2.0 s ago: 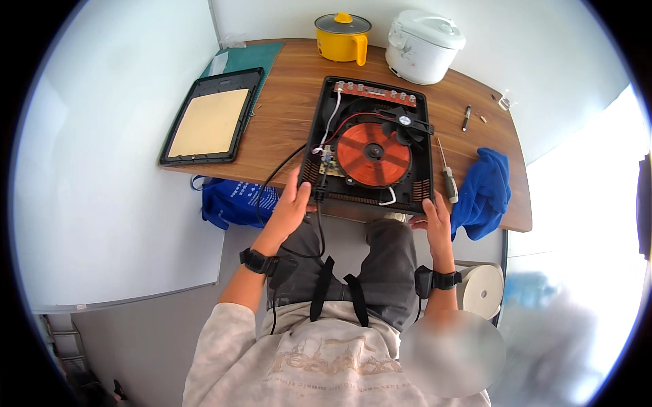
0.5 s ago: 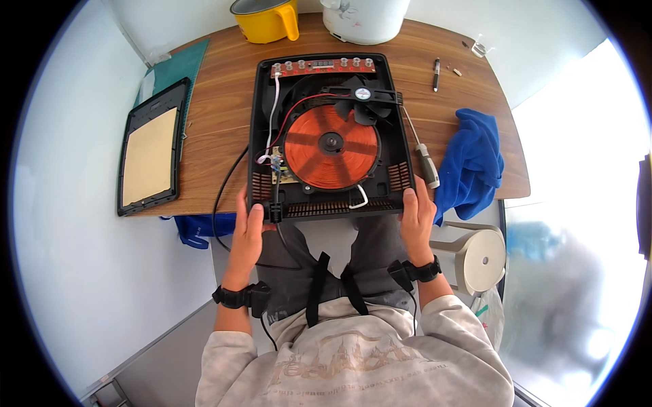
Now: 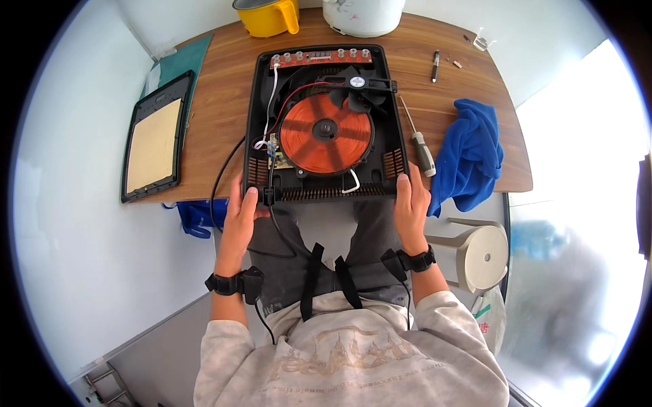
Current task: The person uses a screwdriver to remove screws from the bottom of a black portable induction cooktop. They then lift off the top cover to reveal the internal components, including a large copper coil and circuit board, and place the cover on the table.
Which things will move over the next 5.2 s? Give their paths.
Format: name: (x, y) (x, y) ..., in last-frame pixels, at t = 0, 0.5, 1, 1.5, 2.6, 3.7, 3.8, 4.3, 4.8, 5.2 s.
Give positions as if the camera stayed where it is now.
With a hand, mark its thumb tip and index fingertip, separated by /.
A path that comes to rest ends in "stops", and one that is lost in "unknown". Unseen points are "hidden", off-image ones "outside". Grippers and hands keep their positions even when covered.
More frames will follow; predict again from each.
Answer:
black cooling fan with bracket: (358, 83) (358, 83) (358, 83) (358, 83) (360, 88) (329, 78) (329, 77) (333, 76) (335, 65) (335, 81)
left hand: (250, 187)/(251, 169) (250, 185)/(250, 168) (249, 186)/(249, 169) (239, 187)/(240, 175) (285, 91)/(294, 73) (290, 88)/(296, 76) (290, 88)/(296, 76) (290, 91)/(296, 77) (288, 88)/(296, 68) (288, 91)/(296, 82)
right hand: (403, 175)/(402, 162) (404, 174)/(403, 162) (403, 175)/(401, 162) (397, 176)/(397, 161) (387, 97)/(374, 79) (355, 87)/(346, 69) (358, 85)/(347, 68) (367, 83)/(354, 67) (370, 71)/(356, 55) (368, 87)/(356, 70)

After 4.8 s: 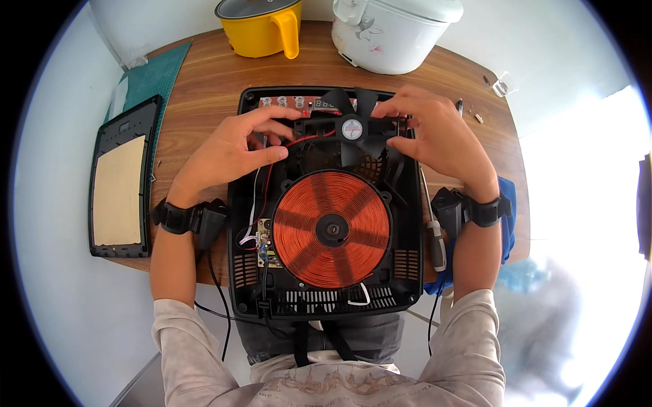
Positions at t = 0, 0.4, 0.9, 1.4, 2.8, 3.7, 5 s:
black cooling fan with bracket: (351, 129) (347, 149) (341, 157) (341, 154) (344, 154) (346, 153) (349, 162)
left hand: (282, 154)/(295, 121) (282, 156)/(293, 140) (283, 160)/(295, 144) (278, 152)/(290, 140) (271, 160)/(291, 160) (271, 156)/(289, 155) (278, 232)/(275, 206)
right hand: (395, 141)/(380, 115) (387, 158)/(374, 133) (381, 165)/(367, 144) (380, 164)/(369, 142) (381, 162)/(376, 141) (377, 161)/(373, 142) (381, 248)/(383, 225)

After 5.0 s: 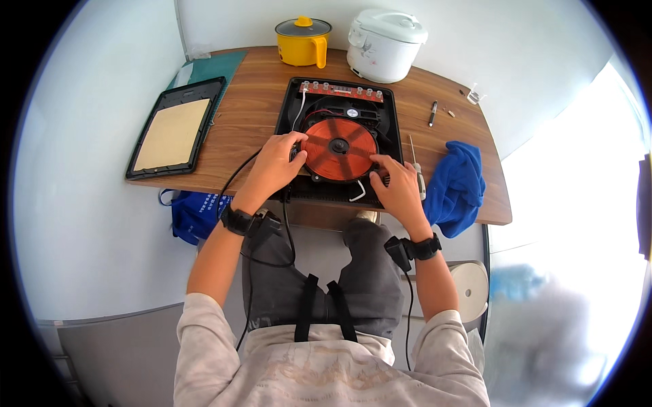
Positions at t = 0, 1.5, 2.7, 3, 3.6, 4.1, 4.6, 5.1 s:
left hand: (303, 153)/(304, 137) (306, 164)/(307, 149) (294, 162)/(302, 145) (293, 162)/(302, 145) (293, 162)/(301, 146) (294, 162)/(303, 146) (293, 165)/(301, 149) (291, 172)/(301, 152)
right hand: (373, 175)/(374, 158) (371, 178)/(368, 167) (416, 200)/(426, 187) (413, 196)/(426, 187) (412, 196)/(426, 182) (413, 198)/(429, 182) (458, 126)/(456, 123) (449, 112)/(449, 113)

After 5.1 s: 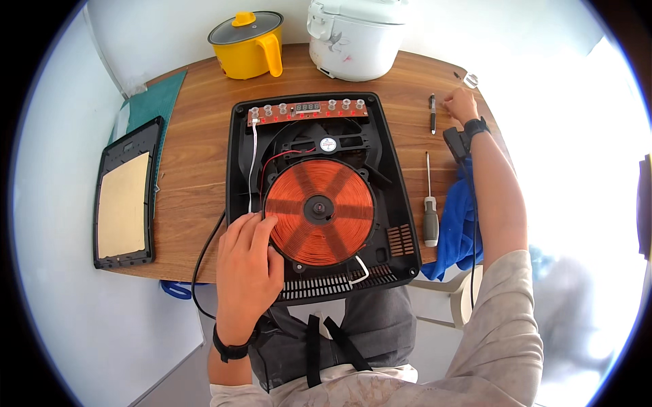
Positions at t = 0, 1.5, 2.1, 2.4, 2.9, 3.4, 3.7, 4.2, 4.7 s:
small metal screw: (443, 104) (308, 127) (296, 149) (298, 153) (293, 139) (294, 139) (295, 142) (297, 142) (299, 140)
left hand: (266, 248)/(271, 220) (270, 243)/(275, 216) (274, 243)/(278, 217) stops
right hand: (447, 102)/(447, 102) (311, 129)/(313, 131) (301, 149)/(299, 147) (305, 150)/(302, 150) (297, 139)/(298, 136) (299, 140)/(299, 138) (299, 141)/(296, 139) (300, 141)/(298, 139) (298, 137)/(302, 134)

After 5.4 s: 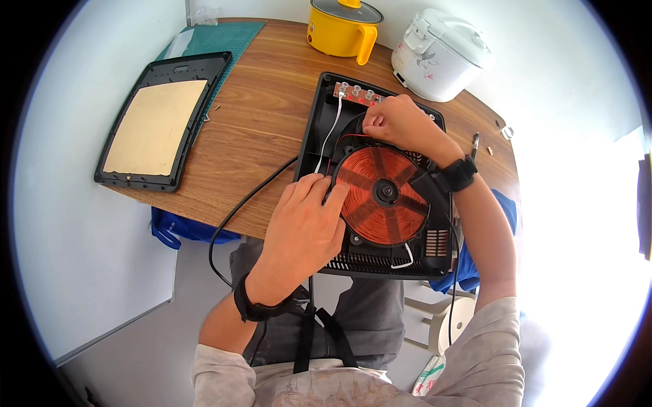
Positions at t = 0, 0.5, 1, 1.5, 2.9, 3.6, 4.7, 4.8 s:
right hand: (369, 128)/(369, 125) (371, 127)/(372, 127) (371, 127)/(380, 127) (375, 123)/(376, 122) (375, 127)/(378, 126) (372, 131)/(380, 128) (410, 137)/(397, 117) (415, 150)/(400, 125)

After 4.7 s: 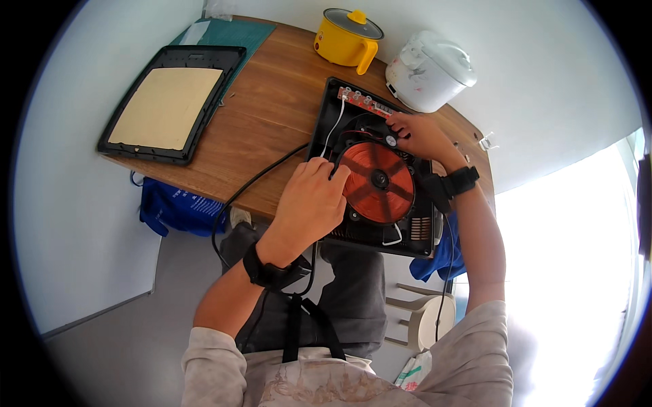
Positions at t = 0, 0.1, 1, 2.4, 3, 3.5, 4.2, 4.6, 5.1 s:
black cooling fan with bracket: (391, 140) (391, 140) (391, 138) (378, 138) (380, 138) (361, 125) (371, 128) (388, 140) (388, 140)
left hand: (336, 193)/(345, 173) (334, 192)/(345, 173) (338, 194)/(344, 172) (356, 122)/(353, 116) (359, 122)/(357, 121) (362, 121)/(360, 118) (366, 118)/(362, 112) (297, 135)/(298, 132) (306, 208)/(293, 171)
right hand: (399, 140)/(389, 122) (402, 152)/(391, 130) (401, 153)/(396, 130) (392, 152)/(390, 132) (394, 151)/(392, 131) (376, 128)/(376, 125) (396, 132)/(397, 131) (447, 171)/(448, 168) (432, 187)/(430, 183)

